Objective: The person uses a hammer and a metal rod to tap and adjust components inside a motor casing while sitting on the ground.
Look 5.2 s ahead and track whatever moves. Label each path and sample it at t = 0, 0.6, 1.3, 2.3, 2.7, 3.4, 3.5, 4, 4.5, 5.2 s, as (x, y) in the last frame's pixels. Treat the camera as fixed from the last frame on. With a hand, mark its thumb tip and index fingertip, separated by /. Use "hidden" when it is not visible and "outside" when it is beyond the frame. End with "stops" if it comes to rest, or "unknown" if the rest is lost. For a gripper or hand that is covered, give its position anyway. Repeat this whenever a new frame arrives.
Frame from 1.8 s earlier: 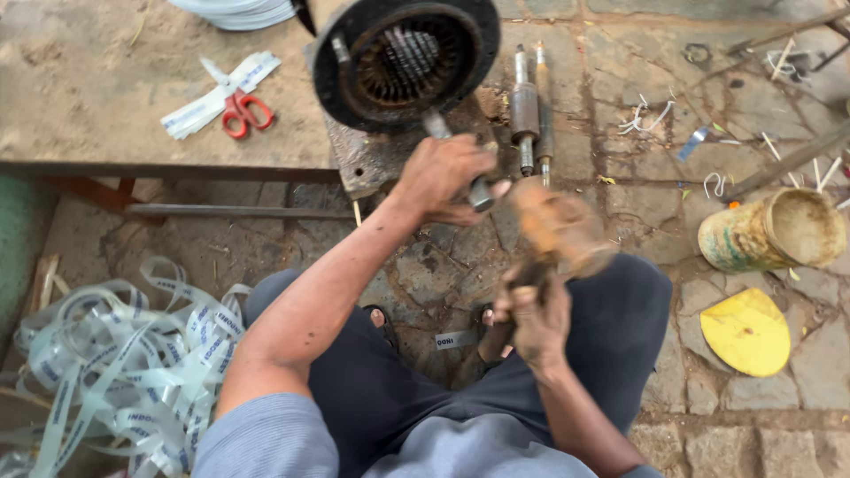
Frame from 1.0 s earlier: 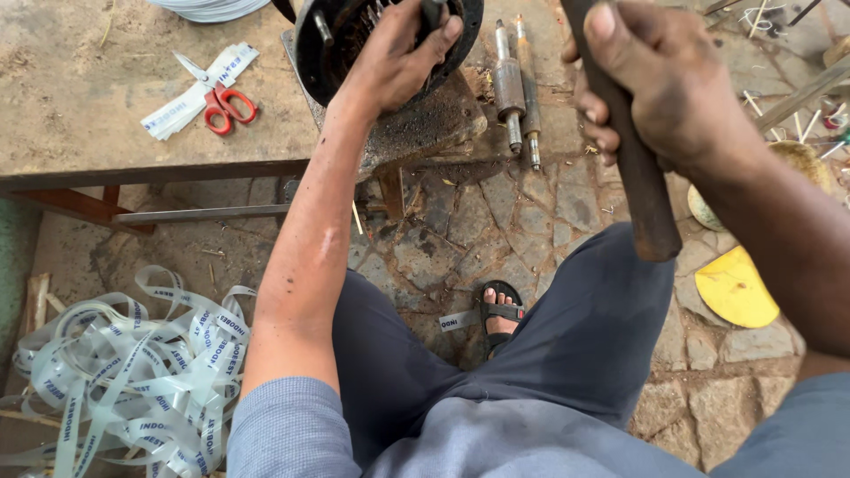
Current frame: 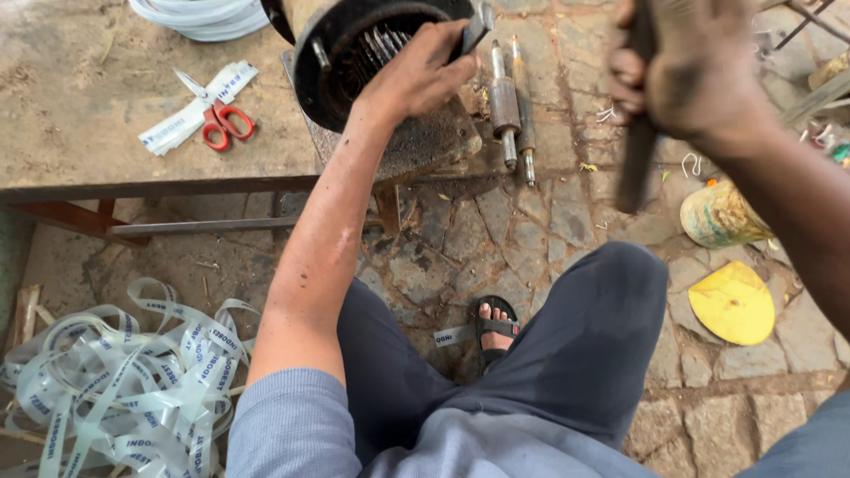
rusty hammer with wooden handle: (643, 80) (614, 97) (611, 89) (554, 169) (546, 167) (566, 110) (530, 81) (576, 102) (544, 98) (368, 47)
flat metal rod (chisel): (465, 37) (466, 41) (466, 43) (447, 187) (354, 104) (386, 32) (385, 45) (375, 39) (354, 58) (315, 88)
left hand: (471, 61)/(460, 66) (469, 60)/(453, 75) (462, 59)/(456, 76) (477, 191)/(458, 182) (381, 97)/(376, 116) (403, 33)/(379, 67) (402, 37)/(376, 69) (396, 43)/(377, 76) (383, 50)/(365, 87) (343, 77)/(342, 88)
right hand: outside/(601, 42) (614, 28)/(595, 93) (634, 15)/(593, 82) (577, 125)/(547, 162) (559, 139)/(530, 171) (497, 15)/(489, 39) (471, 50)/(486, 63) (496, 31)/(499, 62) (457, 10)/(475, 51) (320, 80)/(328, 51)

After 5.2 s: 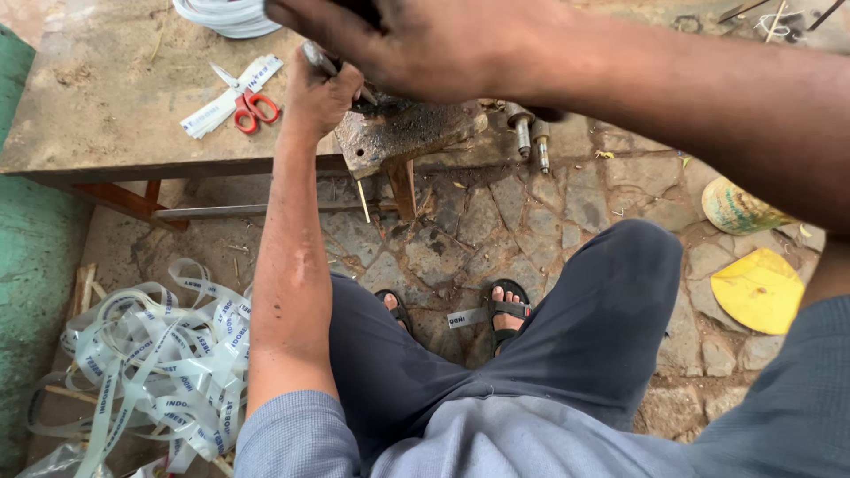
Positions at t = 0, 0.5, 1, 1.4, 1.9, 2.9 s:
rusty hammer with wooden handle: (365, 13) (572, 88) (590, 109) (601, 123) (603, 144) (608, 109)
flat metal rod (chisel): (335, 72) (335, 68) (439, 35) (466, 46) (438, 46) (430, 46)
left hand: (361, 61)/(360, 72) (374, 54)/(364, 80) (444, 45)/(446, 33) (465, 57)/(459, 49) (457, 47)/(448, 49) (447, 45)/(441, 46)
right hand: (319, 42)/(331, 20) (332, 31)/(351, 32) unknown

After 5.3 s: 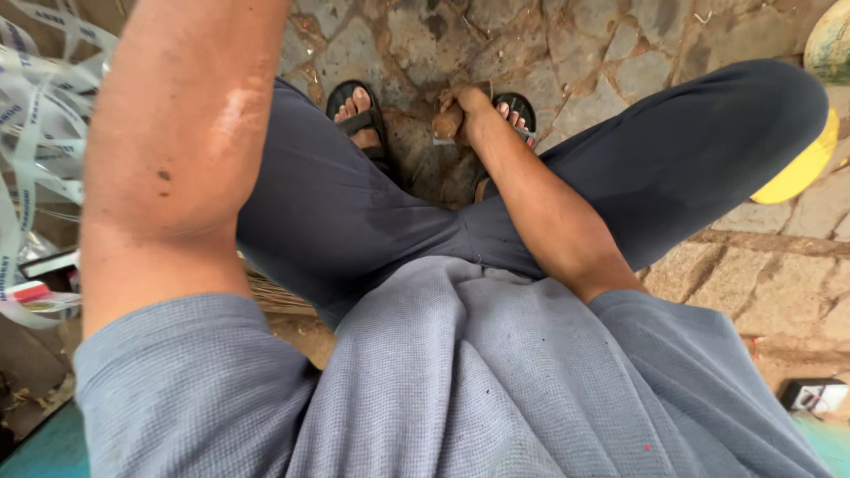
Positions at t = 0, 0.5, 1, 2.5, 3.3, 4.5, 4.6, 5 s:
rusty hammer with wooden handle: (450, 119) (465, 55) (517, 65) (517, 65) (517, 65) (514, 16) outside outside
right hand: (442, 91)/(444, 97) (454, 83)/(468, 83) (430, 317)/(435, 311) (481, 172)/(484, 151) (423, 77)/(407, 104) (501, 57)/(509, 56) (508, 28)/(515, 35) (546, 5)/(535, 34)

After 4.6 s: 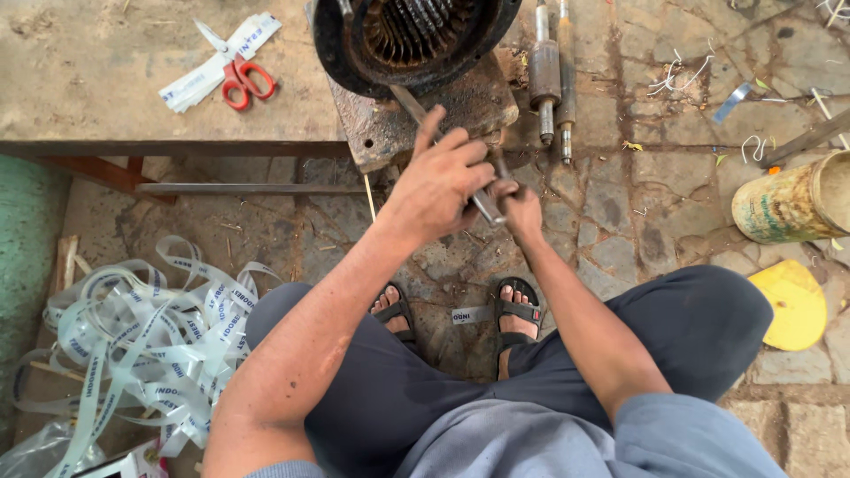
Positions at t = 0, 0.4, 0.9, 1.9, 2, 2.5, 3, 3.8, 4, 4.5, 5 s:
rusty hammer with wooden handle: (503, 175) (551, 230) (546, 289) (521, 319) (507, 275) (511, 293) (513, 340) (506, 339) (490, 319) (500, 358) (507, 356)
flat metal rod (chisel): (449, 154) (440, 164) (429, 158) (439, 156) (435, 148) (428, 162) (413, 161) (404, 159) (398, 157) (387, 146) (386, 136)
left hand: (486, 193)/(482, 186) (469, 198)/(465, 177) (482, 185)/(448, 194) (489, 180)/(458, 186) (490, 177)/(458, 183) (478, 175)/(447, 186) (456, 176)/(427, 193) (440, 176)/(417, 195) (433, 177)/(415, 194) (423, 174)/(403, 190) (411, 175)/(391, 182)
right hand: (502, 199)/(509, 201) (529, 206)/(524, 223) (474, 264)/(482, 280) (477, 263)/(474, 261) (478, 257)/(472, 253) (477, 265)/(472, 267) (463, 278)/(461, 280) (435, 271)/(448, 268) (436, 273)/(449, 270) (432, 286)/(446, 285) (429, 275)/(445, 278)

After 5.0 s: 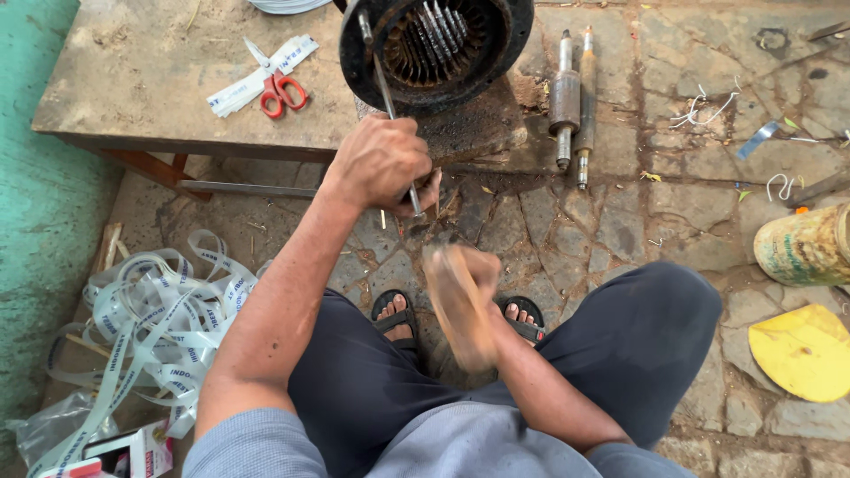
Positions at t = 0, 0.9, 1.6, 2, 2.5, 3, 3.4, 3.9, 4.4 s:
rusty hammer with wooden handle: (460, 299) (443, 277) (539, 300) (628, 280) (753, 222) (758, 207) (715, 187) (744, 213) (736, 207)
flat metal rod (chisel): (398, 137) (397, 143) (472, 162) (570, 89) (621, 61) (623, 51) (620, 51) (619, 58) (606, 72)
left hand: (420, 174)/(400, 179) (420, 187)/(400, 179) (494, 199)/(475, 204) (624, 95)/(589, 123) (697, 50)/(664, 60) (699, 44)/(654, 56) (699, 31)/(655, 52) (687, 35)/(649, 68) (667, 59)/(638, 74)
right hand: (433, 270)/(448, 276) (442, 267)/(453, 276) (496, 263)/(499, 273) (571, 252)/(574, 268) (665, 187)/(659, 219) (665, 179)/(675, 215) (653, 172)/(658, 206) (658, 175)/(669, 214) (651, 181)/(660, 202)

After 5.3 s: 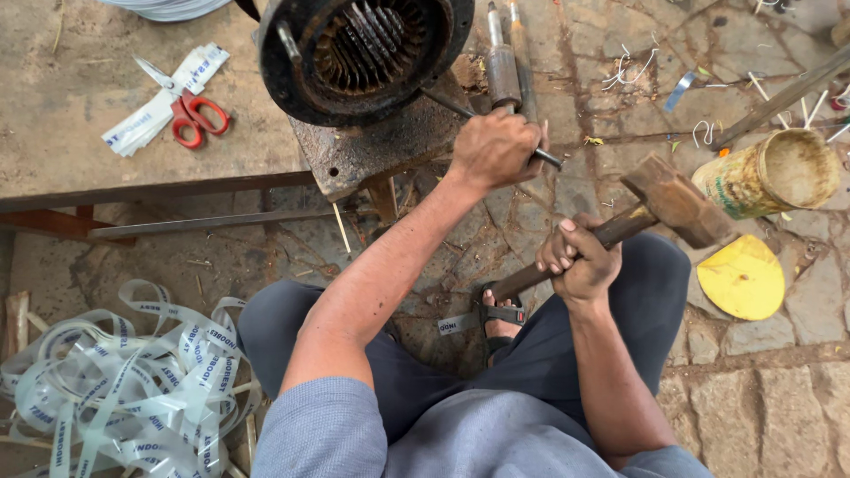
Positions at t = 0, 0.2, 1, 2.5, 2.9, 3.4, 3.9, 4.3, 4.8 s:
rusty hammer with wooden handle: (614, 232) (614, 235) (576, 231) (595, 225) (576, 235) (566, 233) (593, 238) (554, 237) (524, 239)
flat metal rod (chisel): (491, 129) (491, 130) (484, 128) (480, 140) (478, 133) (474, 130) (475, 133) (473, 128) (446, 133)
left hand: (542, 126)/(515, 150) (542, 132)/(512, 156) (535, 133)/(505, 147) (537, 139)/(506, 154) (537, 142)/(503, 153) (530, 134)/(501, 141) (528, 136)/(498, 140) (524, 142)/(493, 145) (502, 134)/(470, 145)
right hand: (570, 224)/(581, 251) (570, 227)/(576, 254) (546, 232)/(563, 252) (581, 217)/(571, 233) (623, 226)/(564, 234) (596, 214)/(551, 233) (630, 223)/(573, 230) (598, 221)/(547, 234) (549, 221)/(512, 246)

